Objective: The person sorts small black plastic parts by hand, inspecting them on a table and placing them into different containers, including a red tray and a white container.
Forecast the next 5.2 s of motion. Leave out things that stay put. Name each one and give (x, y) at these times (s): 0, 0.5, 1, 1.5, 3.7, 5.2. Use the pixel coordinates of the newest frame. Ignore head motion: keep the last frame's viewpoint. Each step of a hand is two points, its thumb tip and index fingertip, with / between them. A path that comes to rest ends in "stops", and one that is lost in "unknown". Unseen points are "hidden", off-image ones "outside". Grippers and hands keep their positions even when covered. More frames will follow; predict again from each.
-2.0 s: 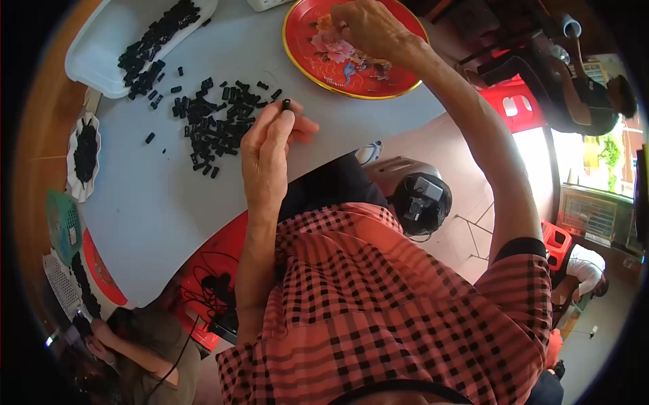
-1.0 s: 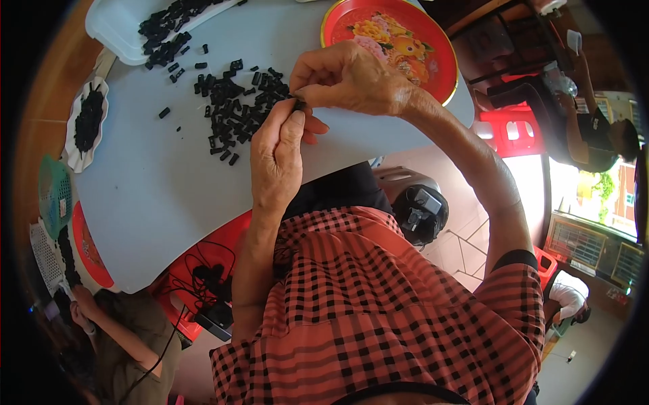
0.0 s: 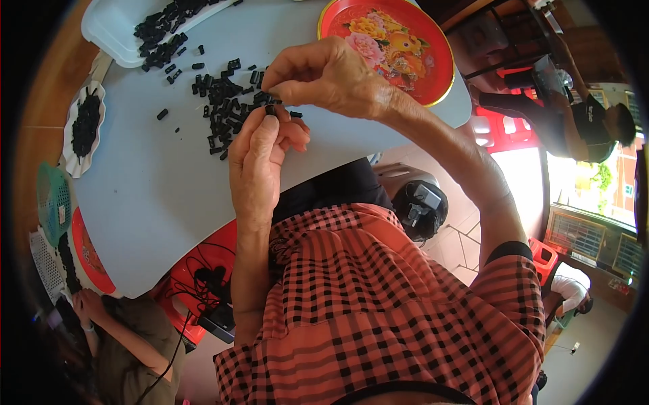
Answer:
small black plastic cylinder: (271, 109) (296, 116) (302, 121) (300, 120) (304, 125) (313, 139)
left hand: (267, 117)/(288, 115) (288, 120)/(310, 125) (293, 123)/(316, 128) (297, 124)/(314, 131) (302, 130)/(309, 136) (303, 143)/(325, 156)
right hand: (280, 93)/(273, 89) (298, 100)/(286, 97) (301, 107)/(291, 104) (304, 108)/(296, 105) (307, 114)/(304, 113) (306, 109)/(320, 145)

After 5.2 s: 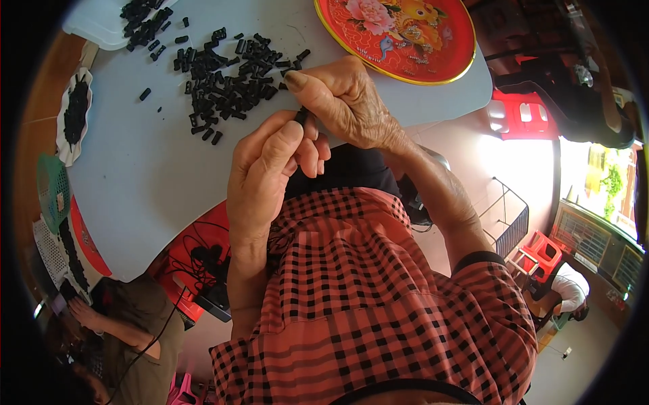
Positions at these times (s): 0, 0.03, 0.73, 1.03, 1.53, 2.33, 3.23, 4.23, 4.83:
small black plastic cylinder: (301, 116) (301, 117) (294, 110) (274, 103) (272, 110) (263, 104) (284, 88) hidden hidden
left hand: (289, 121)/(317, 135) (290, 122)/(318, 135) (298, 113)/(303, 118) (267, 112)/(289, 111) (258, 115)/(287, 118) (248, 110)/(272, 108) (269, 85)/(286, 85) (192, 90)/(219, 73) (205, 95)/(226, 83)
right hand: (291, 81)/(311, 122) (292, 80)/(311, 120) (279, 87)/(299, 99) (283, 93)/(295, 105) (286, 108)/(260, 84) (274, 126)/(255, 79) (281, 106)/(281, 70) outside (202, 30)/(198, 22)

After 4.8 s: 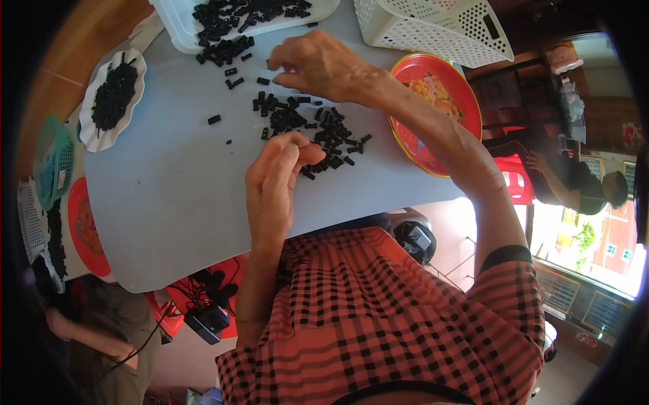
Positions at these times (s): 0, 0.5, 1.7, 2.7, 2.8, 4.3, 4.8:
small black plastic cylinder: hidden (281, 118) (376, 117) (354, 133) (350, 133) (308, 141) (300, 136)
left hand: (289, 148)/(307, 143) (273, 142)/(272, 119) (380, 128)/(380, 112) (362, 139)/(359, 129) (360, 139)/(357, 130) (315, 146)/(321, 138) (307, 143)/(312, 131)
right hand: (283, 77)/(281, 66) (292, 107)/(274, 93) (388, 103)/(382, 100) (393, 113)/(396, 109) (388, 120)/(390, 115) (322, 93)/(319, 88) (318, 104)/(313, 97)

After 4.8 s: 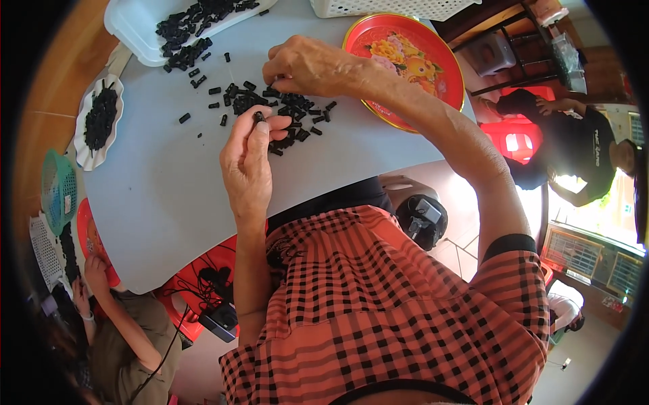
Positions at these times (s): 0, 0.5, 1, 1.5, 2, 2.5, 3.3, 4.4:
small black plastic cylinder: (259, 117) (267, 115) (282, 112) (297, 115) (292, 110) (297, 105) (310, 120) hidden
thin black plastic insert: (273, 83) (271, 90) (277, 104) hidden hidden hidden hidden hidden
left hand: (264, 122)/(271, 111) (270, 118)/(277, 112) (283, 115)/(293, 111) (290, 118)/(305, 118) (294, 117)/(303, 112) (290, 111)/(310, 105) (297, 118)/(313, 116) (293, 108)/(309, 100)
right hand: (278, 85)/(273, 80) (284, 93)/(282, 89) (285, 101)/(274, 100) (302, 106)/(301, 104) (317, 115)/(302, 91) (306, 122)/(291, 92) (312, 112)/(305, 106) (311, 124)/(300, 97)

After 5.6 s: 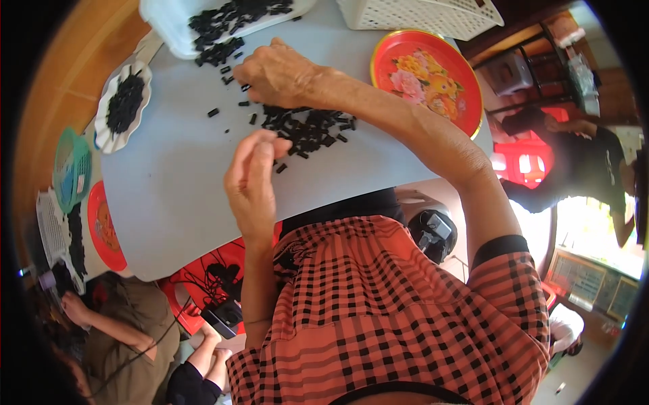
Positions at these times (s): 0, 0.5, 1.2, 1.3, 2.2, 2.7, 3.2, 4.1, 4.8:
small black plastic cylinder: (245, 87) (312, 123) (356, 121) (364, 123) (360, 123) (317, 127) (306, 125) (321, 122) (336, 122)
thin black plastic insert: hidden hidden hidden hidden hidden (275, 70) (305, 92) (322, 92) (334, 114)
left hand: (264, 144)/(269, 131) (307, 133)/(298, 113) (357, 127)/(359, 114) (365, 130)/(367, 116) (361, 127)/(363, 120) (315, 133)/(321, 123) (307, 134)/(313, 121) (319, 129)/(327, 119) (330, 129)/(340, 120)
right hand: (257, 88)/(253, 82) (326, 133)/(316, 123) (426, 98)/(423, 91) (425, 96)/(424, 90) (378, 121)/(374, 121) (282, 61)/(277, 56) (318, 93)/(315, 86) (335, 101)/(327, 91) (341, 113)/(331, 110)

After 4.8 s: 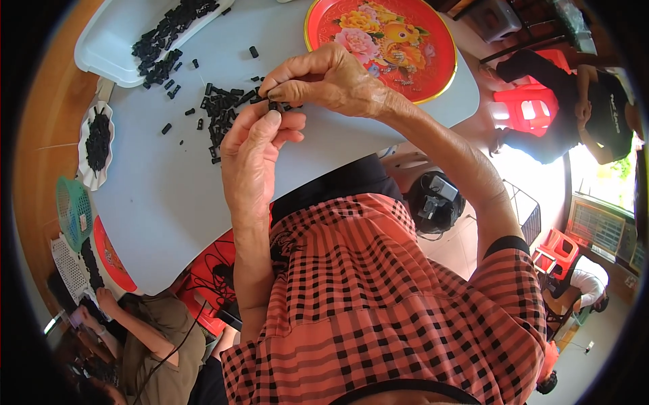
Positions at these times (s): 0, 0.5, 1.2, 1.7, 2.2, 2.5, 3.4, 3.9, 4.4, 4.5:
small black plastic cylinder: (275, 105) (264, 105) (269, 76) (274, 54) hidden hidden hidden hidden hidden hidden
small black plastic cylinder: (253, 52) (253, 52) (253, 52) (253, 52) hidden hidden (284, 102) (297, 101) (297, 116) (290, 119)
left hand: (269, 115)/(281, 101) (259, 114)/(273, 105) (263, 100)/(285, 89) (247, 86)/(277, 72) (237, 120)/(256, 107) (239, 110)/(240, 100) (280, 107)/(291, 98) (296, 103)/(308, 96) (292, 116)/(307, 107) (287, 124)/(300, 115)
right hand: (275, 94)/(268, 93) (280, 114)/(264, 86) (283, 116)/(263, 92) (273, 63)/(266, 37) (249, 48)/(260, 34) (252, 59)/(254, 51) (348, 68)/(350, 69) (326, 62)/(320, 58) (301, 103)/(297, 102) (292, 92)/(287, 87)

